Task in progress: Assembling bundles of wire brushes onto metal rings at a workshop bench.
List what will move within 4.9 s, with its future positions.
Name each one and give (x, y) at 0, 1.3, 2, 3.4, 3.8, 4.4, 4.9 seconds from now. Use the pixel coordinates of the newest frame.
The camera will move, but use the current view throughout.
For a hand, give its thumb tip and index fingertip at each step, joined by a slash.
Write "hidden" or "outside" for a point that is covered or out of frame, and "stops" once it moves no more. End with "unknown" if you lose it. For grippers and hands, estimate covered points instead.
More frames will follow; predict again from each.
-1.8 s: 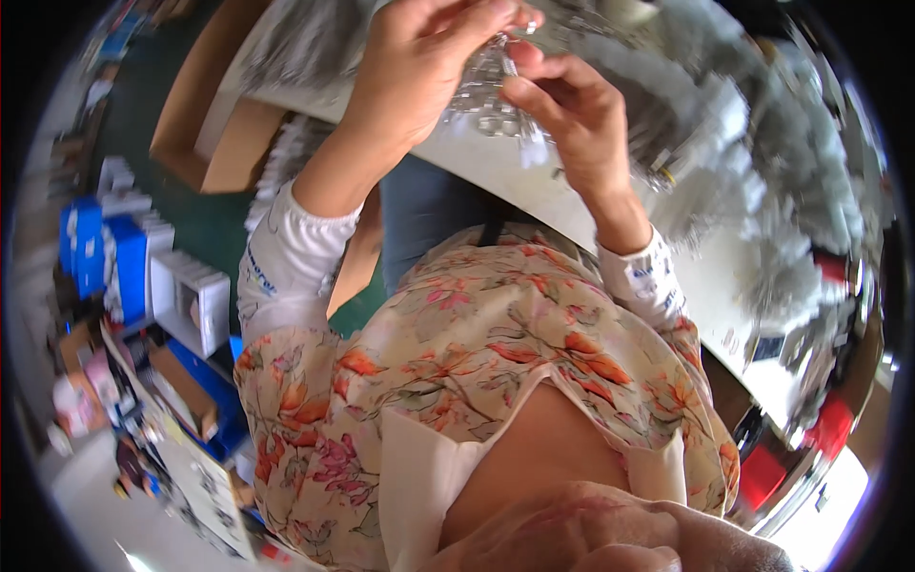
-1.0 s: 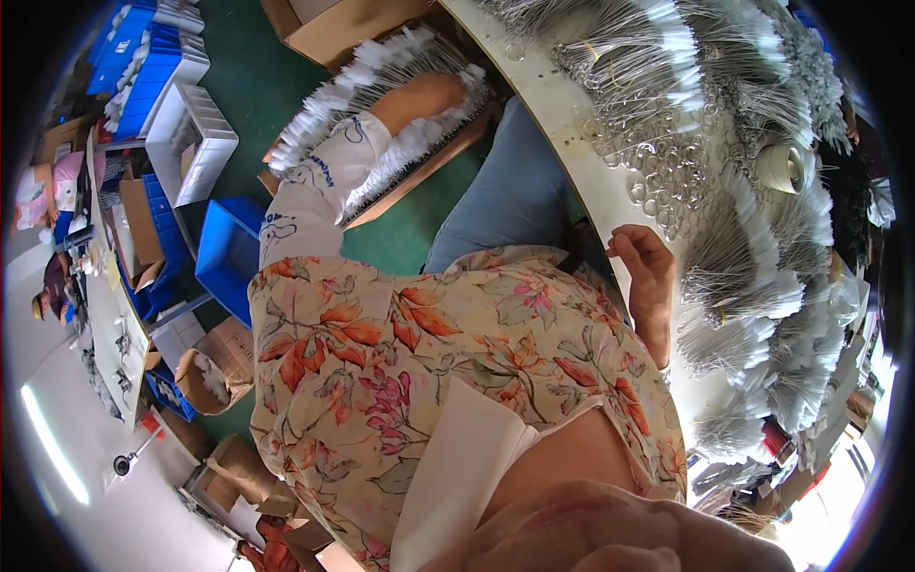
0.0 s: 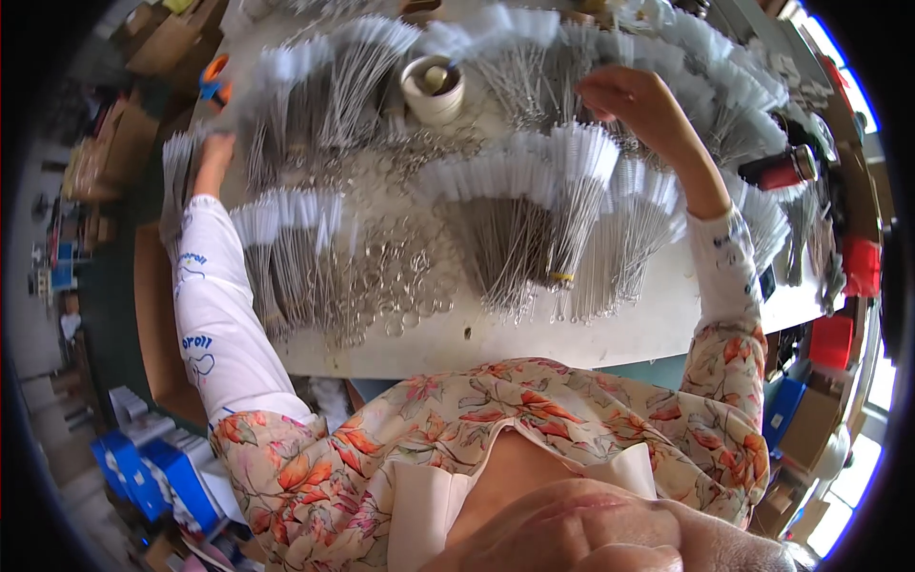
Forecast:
small bundle of wire brushes: hidden hidden (284, 58) (498, 325) (634, 288) (626, 294) (502, 289)
metal ring: hidden hidden hidden hidden hidden (447, 289) (428, 316)
left hand: (233, 133)/(230, 143) (314, 93)/(314, 102) (289, 77)/(287, 82) (514, 328)/(530, 326) (494, 353)/(493, 336) (440, 294)/(442, 285) (427, 299)/(430, 288)
right hand: (588, 95)/(581, 87) (596, 44)/(602, 53) (682, 32)/(675, 36) (536, 254)/(502, 261) (568, 329)/(567, 327) (542, 326)/(546, 325) (443, 325)/(437, 329)

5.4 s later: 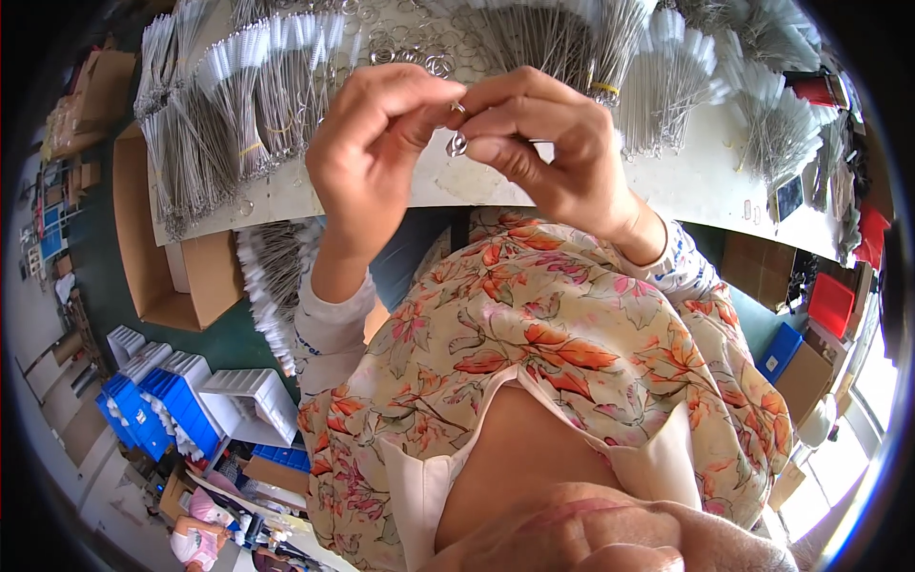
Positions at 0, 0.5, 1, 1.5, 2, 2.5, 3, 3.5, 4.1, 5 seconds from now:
small bundle of wire brushes: (526, 143) (538, 128) (498, 107) (502, 128) (516, 148) (514, 169) (506, 191) stops
metal ring: (457, 109) (427, 130) (422, 90) (400, 107) (406, 128) (419, 180) (412, 192) stops
small bundle of wire brushes: hidden hidden hidden hidden hidden hidden (319, 50) (183, 129) (242, 28) outside
left hand: (436, 99)/(445, 80) (426, 140)/(427, 91) (412, 125)/(408, 77) (393, 112)/(398, 70) (398, 130)/(405, 91) (349, 93)/(343, 90) (318, 66)/(327, 66) (202, 132)/(195, 141) (263, 38)/(275, 23) (585, 15)/(568, 18)
right hand: (468, 150)/(465, 139) (463, 171)/(456, 162) (452, 98)/(438, 112) (445, 125)/(434, 129) (455, 122)/(430, 106) (456, 178)/(436, 175) (492, 26)/(507, 20) outside (659, 38)/(651, 39) (692, 102)/(705, 115)

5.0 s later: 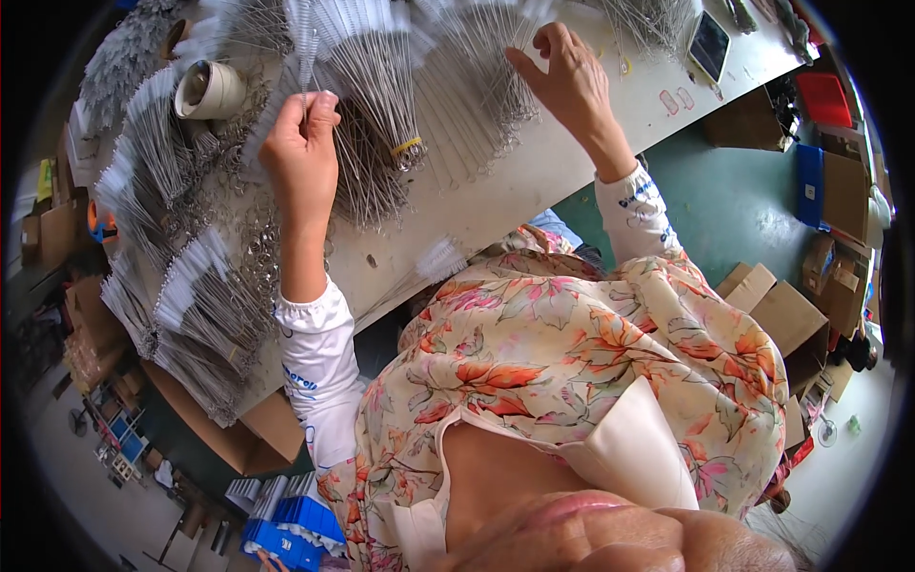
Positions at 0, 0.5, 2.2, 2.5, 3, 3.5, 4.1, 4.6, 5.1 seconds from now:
small bundle of wire brushes: (305, 89) (314, 81) (231, 144) (224, 217) (246, 215) (241, 220) (256, 222) (242, 237) (224, 273)
left hand: (334, 95)/(330, 105) (378, 56)/(372, 63) (241, 161)/(261, 131) (233, 236)/(261, 219) (259, 241)/(286, 220) (258, 245)/(284, 228) (270, 245)/(295, 228) (250, 252)/(272, 231) (246, 236)/(238, 230)
right hand: (516, 50)/(543, 47) (422, 133)/(437, 86) outside outside outside outside outside unknown

